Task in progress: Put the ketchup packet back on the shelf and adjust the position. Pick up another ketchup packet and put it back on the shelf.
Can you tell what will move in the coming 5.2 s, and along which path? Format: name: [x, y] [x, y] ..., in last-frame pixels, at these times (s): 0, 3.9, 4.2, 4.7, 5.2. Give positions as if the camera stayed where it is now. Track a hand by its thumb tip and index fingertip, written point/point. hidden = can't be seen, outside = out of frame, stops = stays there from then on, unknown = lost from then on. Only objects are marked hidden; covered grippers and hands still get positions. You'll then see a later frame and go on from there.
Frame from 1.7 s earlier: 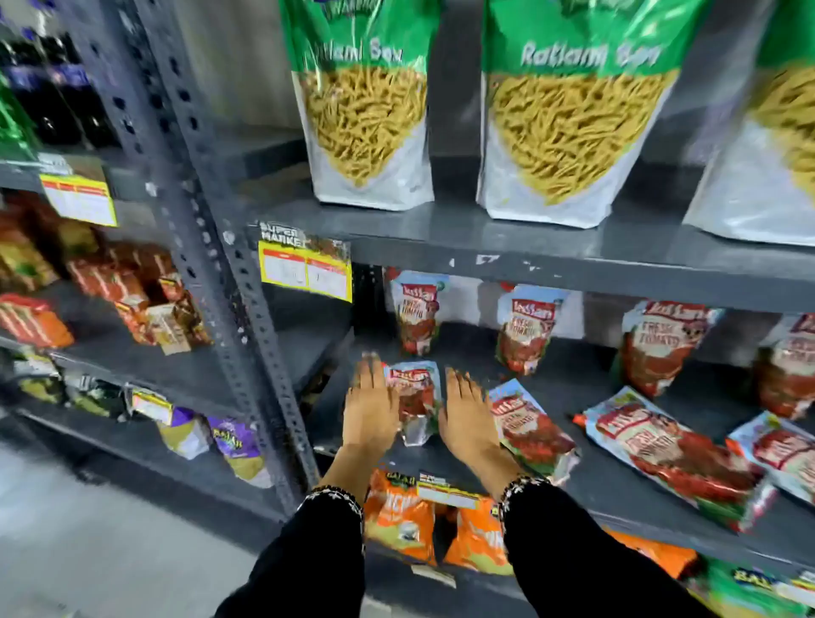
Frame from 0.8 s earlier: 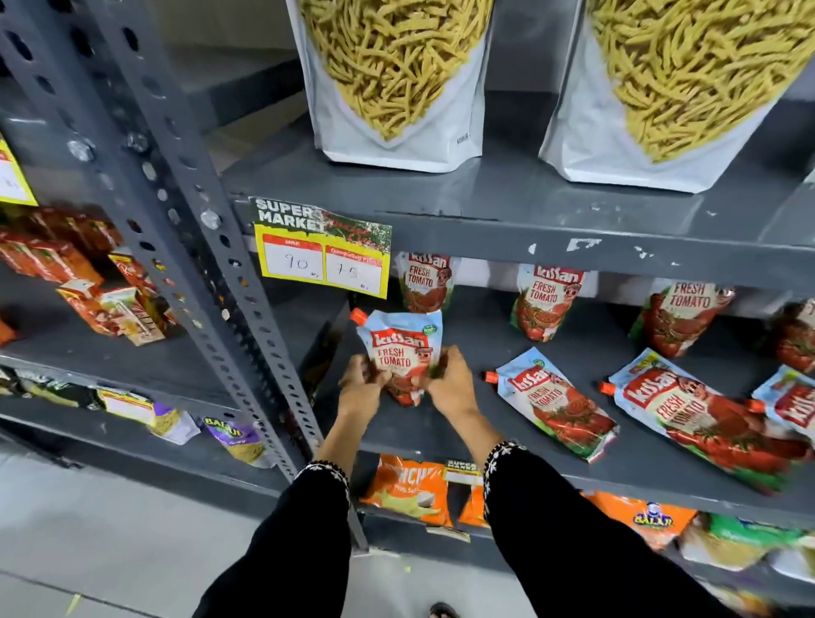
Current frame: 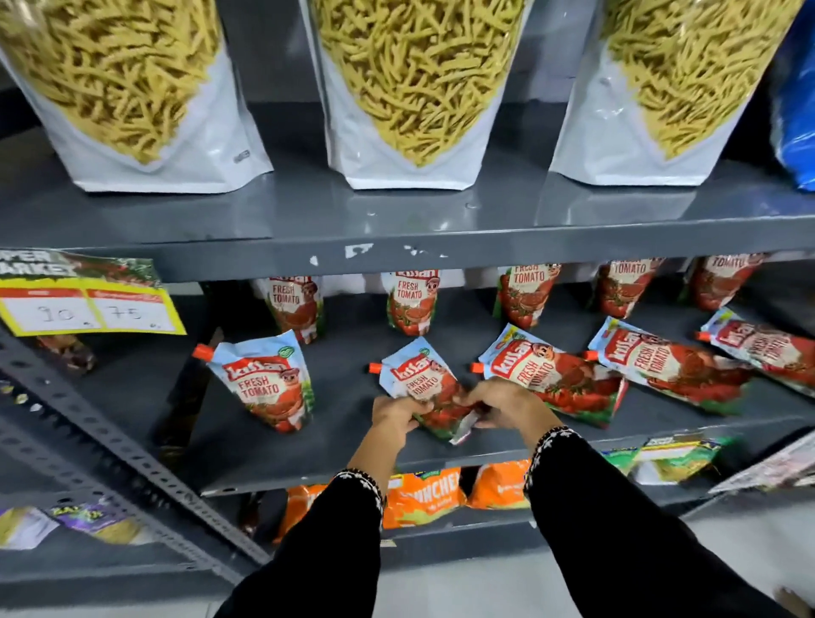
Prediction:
small Kissan ketchup pouch: [427, 389] [424, 369] stops
large Kissan ketchup pouch: [765, 350] [814, 353] outside outside outside
left hand: [434, 410]/[422, 398] [755, 370]/[746, 369] [790, 367]/[776, 366] [802, 335]/[777, 325] [799, 324]/[774, 321]
right hand: [450, 403]/[458, 398] [814, 345]/outside outside outside [802, 353]/[801, 333]

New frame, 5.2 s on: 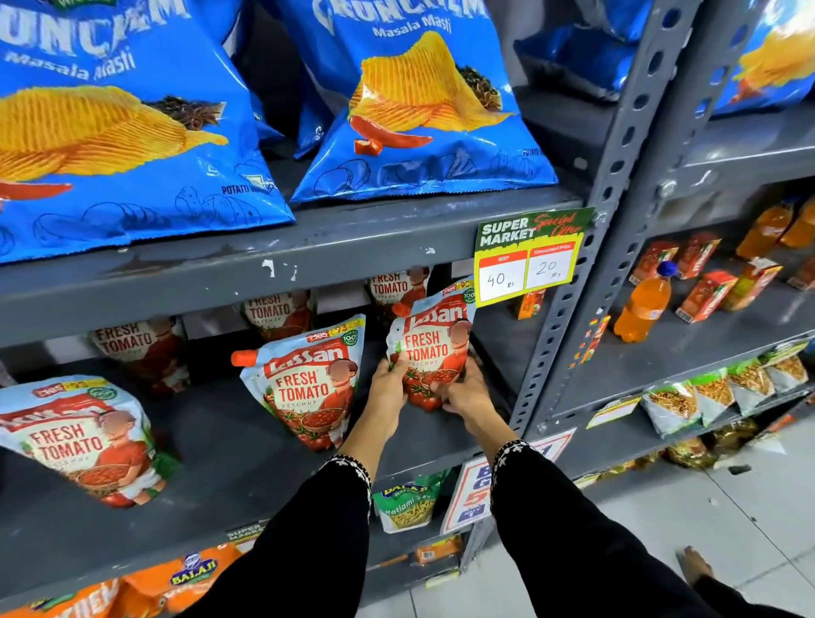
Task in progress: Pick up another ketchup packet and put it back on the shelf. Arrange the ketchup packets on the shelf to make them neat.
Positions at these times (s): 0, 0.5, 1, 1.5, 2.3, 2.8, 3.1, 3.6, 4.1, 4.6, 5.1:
large Kissan ketchup pouch: [76, 441] [76, 441] [76, 441] [76, 441] [76, 441] [76, 441] [76, 443] [105, 430] stops
left hand: [408, 359]/[406, 353] [348, 403]/[372, 419] [254, 390]/[289, 400] [227, 390]/[268, 396] [180, 420]/[211, 430] [1, 472]/[74, 480] outside/[74, 455] [17, 449]/[96, 446] [18, 452]/[88, 452] outside outside
right hand: [427, 388]/[443, 361] [410, 412]/[430, 413] [365, 381]/[345, 396] [336, 383]/[319, 397] [312, 406]/[308, 425] [130, 458]/[154, 468] [121, 443]/[123, 465] [151, 430]/[147, 450] [159, 434]/[162, 451] [18, 496]/[63, 502] outside

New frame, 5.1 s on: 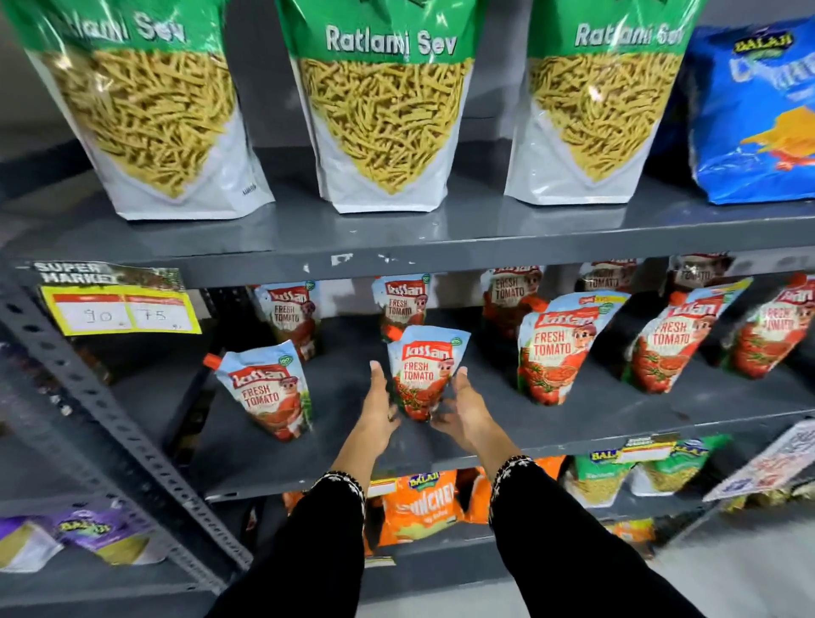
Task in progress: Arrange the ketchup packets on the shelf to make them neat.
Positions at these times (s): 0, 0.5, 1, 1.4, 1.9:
left hand: [380, 361]/[394, 379] [383, 357]/[404, 370] [343, 382]/[354, 400] [241, 411]/[259, 432] [242, 389]/[266, 399]
right hand: [460, 366]/[432, 380] [454, 362]/[431, 375] [437, 381]/[420, 408] [295, 426]/[310, 409] [287, 406]/[303, 392]

